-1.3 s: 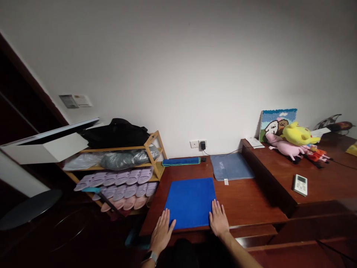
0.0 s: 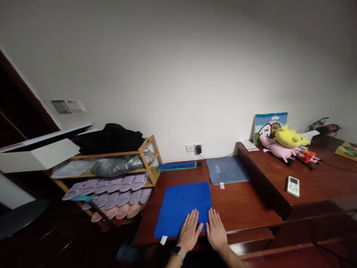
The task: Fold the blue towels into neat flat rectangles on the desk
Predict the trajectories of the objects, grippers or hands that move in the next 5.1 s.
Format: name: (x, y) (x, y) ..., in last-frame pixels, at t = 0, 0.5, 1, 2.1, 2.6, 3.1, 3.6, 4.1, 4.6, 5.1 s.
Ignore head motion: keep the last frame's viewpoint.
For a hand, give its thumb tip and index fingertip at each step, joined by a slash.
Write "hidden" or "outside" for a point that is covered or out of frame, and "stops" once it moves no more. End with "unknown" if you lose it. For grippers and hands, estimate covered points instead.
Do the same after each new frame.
left hand: (200, 225)/(199, 211) (172, 227)/(168, 214) (172, 228)/(168, 214) (182, 214)/(179, 204) (174, 215)/(170, 204) (174, 215)/(169, 204) (190, 207)/(188, 196) (196, 203)/(194, 194) (175, 205)/(169, 197) (175, 206)/(169, 198)
right hand: (207, 223)/(208, 211) (206, 222)/(209, 211) (205, 210)/(208, 201) (206, 211)/(208, 200) (205, 207)/(208, 198) (205, 201)/(208, 192) (205, 201)/(208, 192) (205, 201)/(207, 192) (205, 201)/(208, 193) (204, 193)/(206, 186)

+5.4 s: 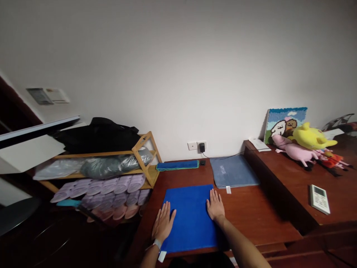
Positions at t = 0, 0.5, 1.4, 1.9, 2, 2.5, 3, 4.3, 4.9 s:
left hand: (174, 212)/(169, 202) (207, 202)/(205, 193) (177, 203)/(171, 195) (176, 204)/(171, 195) (176, 203)/(171, 194) (213, 192)/(210, 185) (185, 196)/(181, 187) (208, 198)/(207, 188) (181, 197)/(176, 189)
right hand: (208, 200)/(211, 191) (208, 200)/(210, 192) (207, 198)/(211, 190) (206, 193)/(210, 185) (206, 193)/(210, 185) (208, 196)/(208, 186) (206, 192)/(211, 185) stops

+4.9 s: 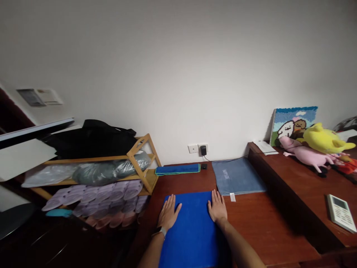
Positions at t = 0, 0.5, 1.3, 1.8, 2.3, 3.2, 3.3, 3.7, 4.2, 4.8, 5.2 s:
left hand: (181, 204)/(176, 195) (179, 205)/(173, 195) (213, 211)/(211, 197) (182, 214)/(178, 201) (178, 214)/(172, 202) (201, 217)/(198, 202) (210, 221)/(207, 205) (183, 220)/(179, 207) (178, 219)/(173, 206) (209, 228)/(206, 210) (189, 231)/(185, 214)
right hand: (209, 200)/(213, 191) (209, 200)/(213, 191) (210, 209)/(211, 198) unknown

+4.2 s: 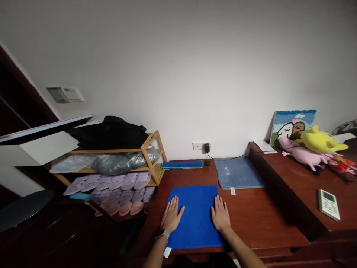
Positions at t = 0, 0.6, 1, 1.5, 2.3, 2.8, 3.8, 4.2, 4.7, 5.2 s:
left hand: (183, 208)/(178, 196) (211, 215)/(209, 200) (193, 217)/(189, 203) (180, 218)/(175, 204) (216, 228)/(213, 210) (184, 225)/(180, 211) (199, 228)/(197, 211) (207, 235)/(205, 217) (174, 234)/(169, 219) (174, 234)/(169, 218)
right hand: (212, 207)/(216, 197) (213, 212)/(216, 201) (213, 211)/(217, 200) (214, 212)/(217, 201) (215, 221)/(216, 208) (215, 219)/(218, 207) (214, 227)/(217, 213) (215, 228)/(216, 214) (215, 228)/(218, 214) (214, 215)/(217, 204)

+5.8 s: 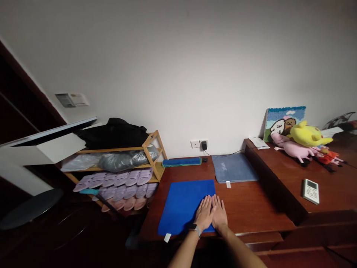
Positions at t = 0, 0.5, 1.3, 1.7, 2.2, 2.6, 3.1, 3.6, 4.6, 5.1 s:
left hand: (214, 208)/(212, 196) (181, 205)/(176, 197) (177, 206)/(172, 198) (177, 208)/(172, 198) (204, 200)/(200, 190) (205, 199)/(202, 189) (178, 196)/(173, 190) (179, 197)/(173, 190) (211, 192)/(209, 184) (186, 187)/(181, 181)
right hand: (211, 208)/(211, 197) (211, 206)/(213, 196) (209, 195)/(213, 187) (209, 196)/(213, 188) (210, 197)/(213, 188) (210, 197)/(212, 189) (210, 196)/(212, 188) (208, 187)/(211, 181) (209, 189)/(211, 182) unknown

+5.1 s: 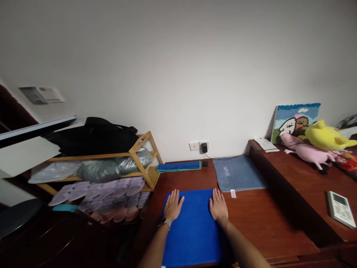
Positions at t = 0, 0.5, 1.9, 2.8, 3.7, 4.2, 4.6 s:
left hand: (184, 197)/(178, 190) (179, 197)/(174, 190) (178, 210)/(173, 199) (199, 204)/(196, 193) (208, 211)/(206, 197) (177, 215)/(171, 202) (178, 214)/(171, 203)

